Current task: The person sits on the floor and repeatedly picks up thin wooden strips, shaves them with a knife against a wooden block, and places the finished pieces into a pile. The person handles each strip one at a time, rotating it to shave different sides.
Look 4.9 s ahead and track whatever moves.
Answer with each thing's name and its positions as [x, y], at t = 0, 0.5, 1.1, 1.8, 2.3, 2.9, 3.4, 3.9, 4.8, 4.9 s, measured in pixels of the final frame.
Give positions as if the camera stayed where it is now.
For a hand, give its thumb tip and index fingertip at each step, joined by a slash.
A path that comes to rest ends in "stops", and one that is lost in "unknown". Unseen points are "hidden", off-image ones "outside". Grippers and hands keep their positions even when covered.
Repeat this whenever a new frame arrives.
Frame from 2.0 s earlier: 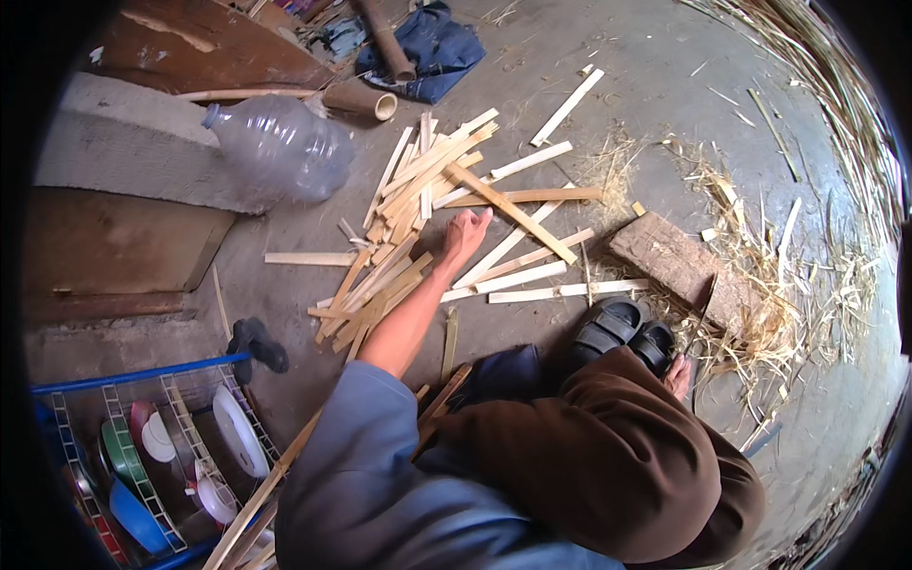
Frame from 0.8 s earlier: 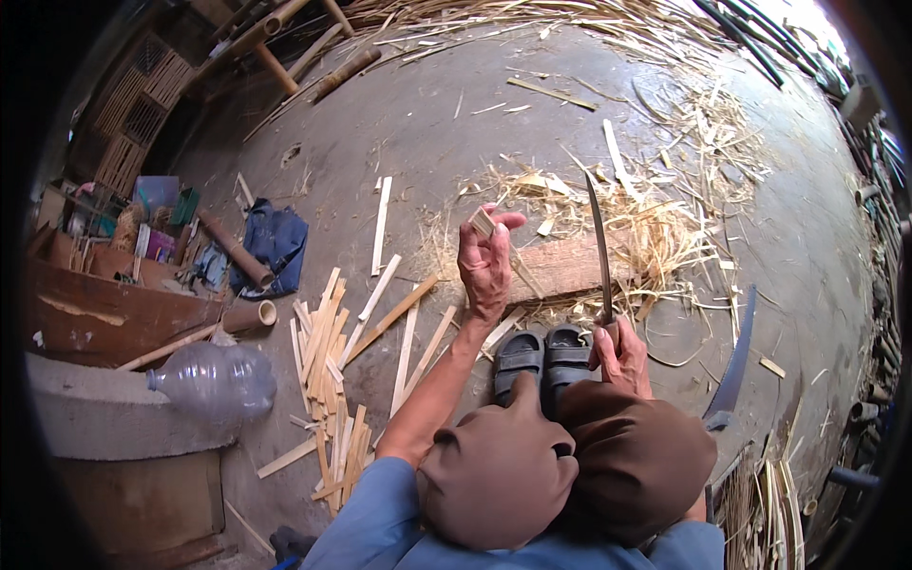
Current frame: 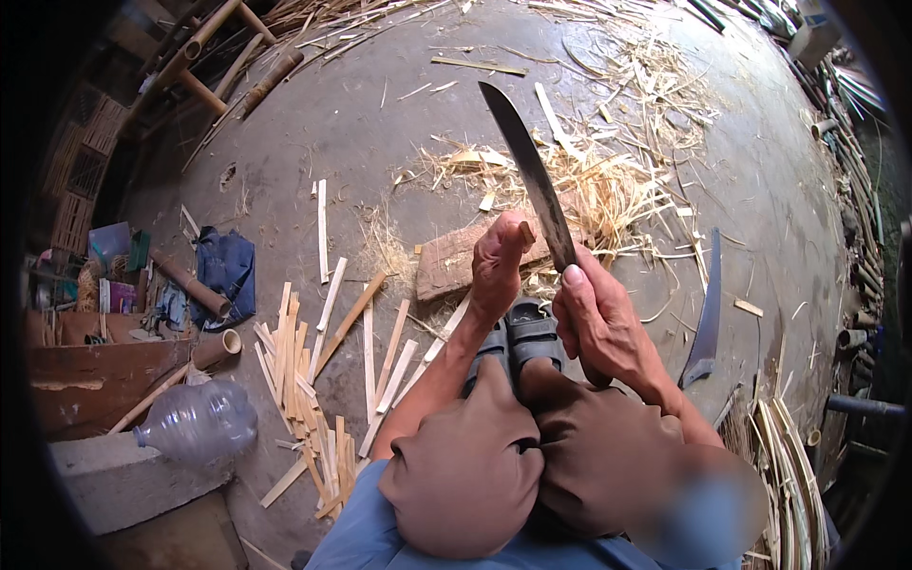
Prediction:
long knife: [536, 182] [534, 188] [532, 190] [543, 181] [533, 188] [508, 231] [465, 245] [459, 221] [473, 286] [449, 244]
thin wooden strip: [524, 232] [534, 236] [536, 234] [547, 227] [533, 230] [532, 206] [469, 230] [471, 236] [506, 240] [503, 243]
left hand: [510, 225]/[528, 241] [523, 231]/[543, 244] [525, 230]/[547, 242] [540, 218]/[558, 231] [400, 123]/[363, 62] [523, 116]/[504, 83] [420, 210]/[427, 235] [421, 224]/[429, 244] [412, 237]/[430, 265] [417, 241]/[432, 270]
right hand: [571, 272]/[549, 241] [570, 281]/[545, 259] [565, 288]/[557, 240] [566, 291]/[564, 236] [561, 273]/[558, 233] [517, 265]/[526, 230] [477, 284]/[485, 286] [498, 299]/[499, 290] [496, 304]/[505, 305] [490, 309]/[502, 304]

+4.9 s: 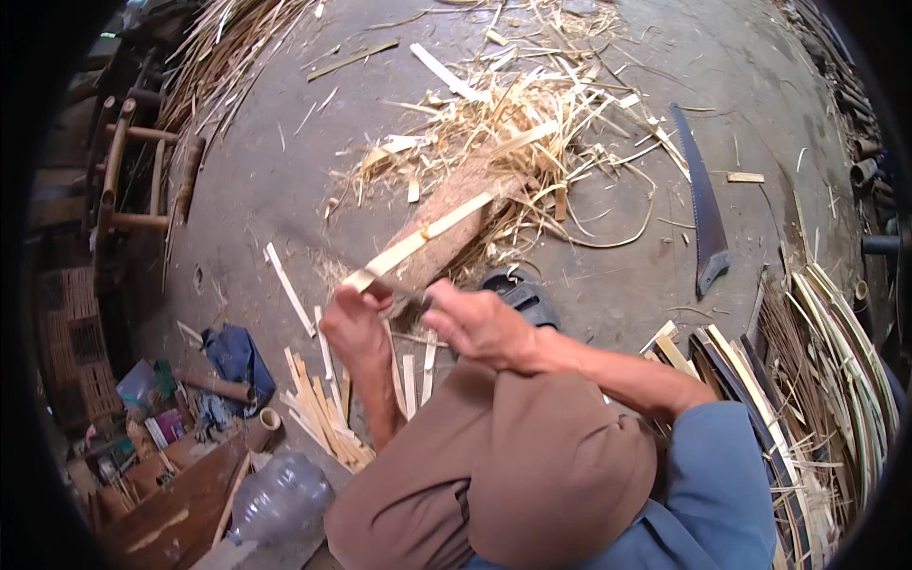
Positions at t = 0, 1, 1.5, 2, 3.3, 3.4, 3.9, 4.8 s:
long knife: [363, 271] [433, 218] [420, 233] [461, 218] [458, 229] [445, 251] [484, 224] [501, 188]
thin wooden strip: [419, 239] [383, 243] [379, 249] [376, 246] [363, 240] [360, 245] [361, 241] [401, 485]
left hand: [329, 288]/[363, 300] [331, 247]/[363, 256] [360, 241]/[383, 248] [363, 237]/[387, 244] [319, 246]/[334, 234] [319, 248]/[334, 236] [319, 250]/[335, 234] [388, 432]/[381, 434]
right hand: [432, 315]/[445, 302] [467, 264]/[482, 278] [464, 275]/[478, 283] [491, 266]/[505, 279] [487, 271]/[501, 274] [490, 275]/[504, 282] [519, 262]/[533, 270] [547, 231]/[561, 238]

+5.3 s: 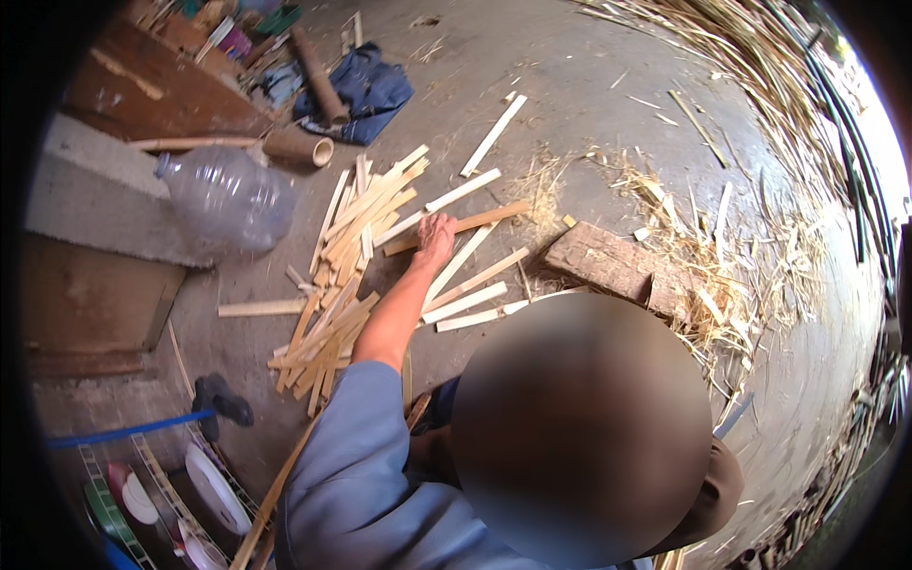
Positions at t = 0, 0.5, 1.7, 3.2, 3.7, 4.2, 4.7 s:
long knife: [648, 295] [636, 301] [613, 220] [630, 272] [627, 307] [628, 280] [594, 257]
thin tan wooden strip: [459, 225] [572, 177] [672, 274] [658, 271] [622, 240] [581, 283] [627, 269]
left hand: [452, 230]/[454, 224] [591, 177]/[593, 163] [650, 223]/[641, 180] [612, 196]/[610, 183] [610, 202]/[603, 190] [592, 250]/[598, 279] [547, 201]/[571, 209]
right hand: [633, 352]/[630, 363] [622, 357]/[618, 364] [620, 314]/[620, 313] [619, 305]/[612, 311] [619, 355]/[615, 360] [623, 329]/[623, 334] [600, 324]/[601, 330]

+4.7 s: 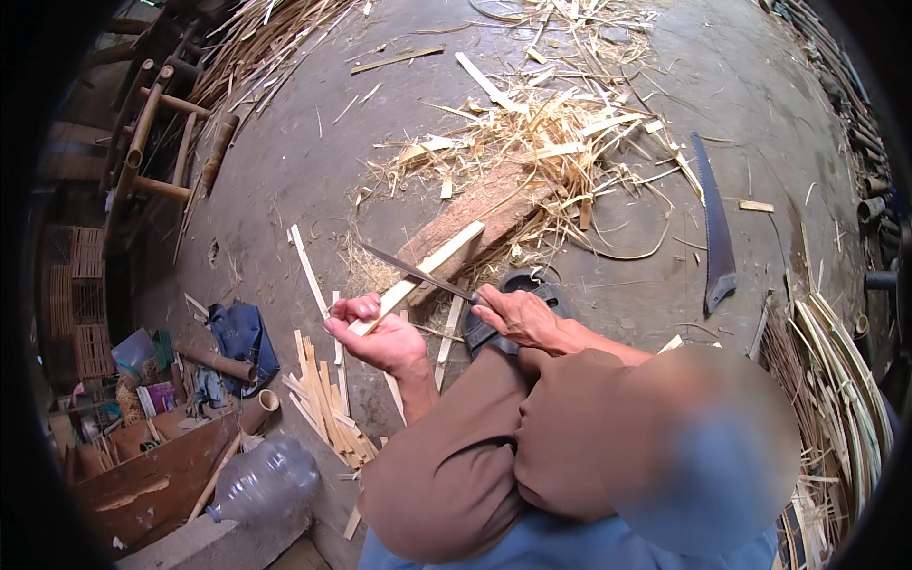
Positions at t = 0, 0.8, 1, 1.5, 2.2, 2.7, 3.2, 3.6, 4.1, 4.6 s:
long knife: [420, 274] [487, 257] [510, 239] [476, 268] [499, 208] [440, 160] [441, 170] [442, 161] [451, 178] [479, 180]
thin tan wooden strip: [416, 276] [411, 253] [394, 242] [404, 227] [402, 207] [459, 200] [466, 201] [448, 212] [443, 207] [467, 186]
left hand: [316, 331]/[338, 306] [307, 275]/[332, 270] [300, 258]/[310, 241] [324, 239]/[328, 227] [407, 204]/[402, 183] [474, 203]/[467, 201] [482, 209]/[474, 200] [444, 209]/[408, 182] [441, 53]/[430, 56] [439, 90]/[433, 83]
right hand: [486, 301]/[498, 297] [528, 280]/[539, 278] [546, 267]/[552, 282] [497, 288]/[506, 294] [532, 252]/[545, 273] [543, 255]/[515, 207] [539, 263]/[512, 215] [535, 259]/[513, 204] [518, 245]/[497, 190] [512, 227]/[497, 186]

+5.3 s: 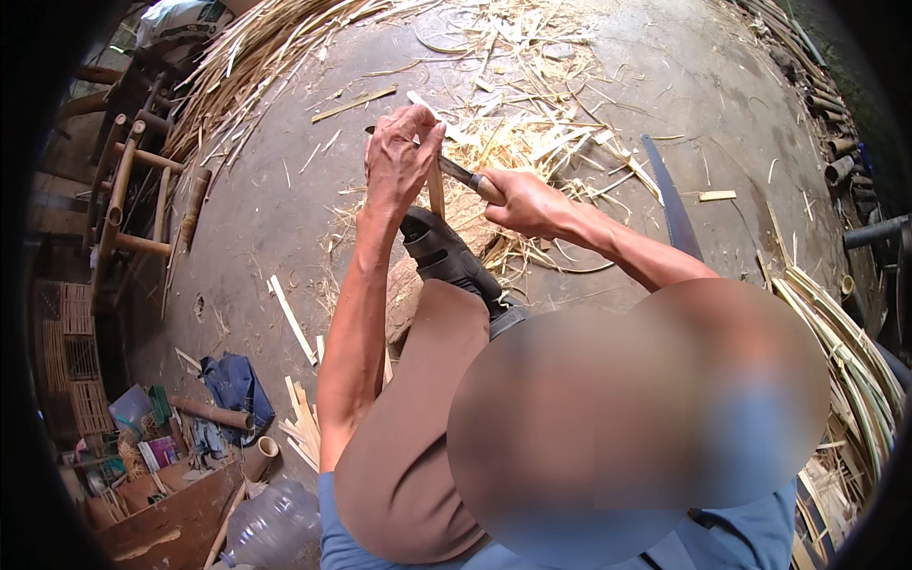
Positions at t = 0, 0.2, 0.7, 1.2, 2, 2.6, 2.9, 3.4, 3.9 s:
long knife: [449, 167] [459, 158] [449, 177] [421, 208] [398, 210] [408, 262] [402, 246] [433, 257] [448, 255]
thin tan wooden strip: [435, 182] [447, 161] [432, 169] [412, 186] [383, 183] [379, 239] [374, 218] [389, 222] [382, 220]
thin split wooden strip: hidden hidden hidden hidden [388, 217] [371, 257] [376, 242] [391, 250] [384, 249]
left hand: [444, 126]/[428, 130] [450, 123]/[434, 127] [445, 124]/[433, 131] [411, 135]/[399, 137] [379, 139]/[359, 138] [369, 205]/[358, 200] [355, 176]/[346, 181] [370, 176]/[361, 185] [337, 185]/[335, 191]
right hand: [491, 209]/[492, 197] [497, 197]/[500, 184] [494, 205]/[494, 193] [443, 223]/[462, 243] [430, 229]/[435, 222] [447, 295]/[445, 283] [451, 274]/[442, 261] [469, 273]/[466, 265] [489, 263]/[493, 260]

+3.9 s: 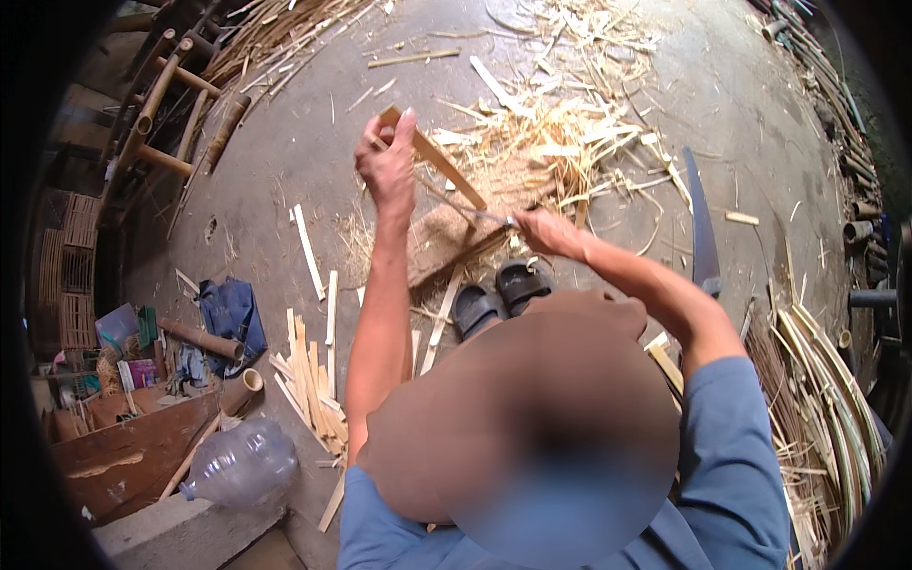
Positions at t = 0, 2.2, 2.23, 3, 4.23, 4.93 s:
long knife: [482, 214] [460, 246] [443, 253] [528, 226] [544, 214] [536, 230]
thin tan wooden strip: [436, 158] [450, 220] [451, 219] [447, 212] hidden hidden
thin split wooden strip: [429, 188] [393, 230] [393, 230] [393, 230] [393, 230] [393, 240]
left hand: [400, 115]/[395, 121] [390, 231]/[390, 235] [397, 232]/[393, 238] [390, 224]/[395, 219] [386, 363]/[373, 363] [361, 297]/[356, 294]
right hand: [520, 229]/[524, 228] [509, 287]/[518, 289] [496, 293]/[506, 291] [550, 269]/[557, 277] [568, 254]/[576, 267] [557, 270]/[565, 281]

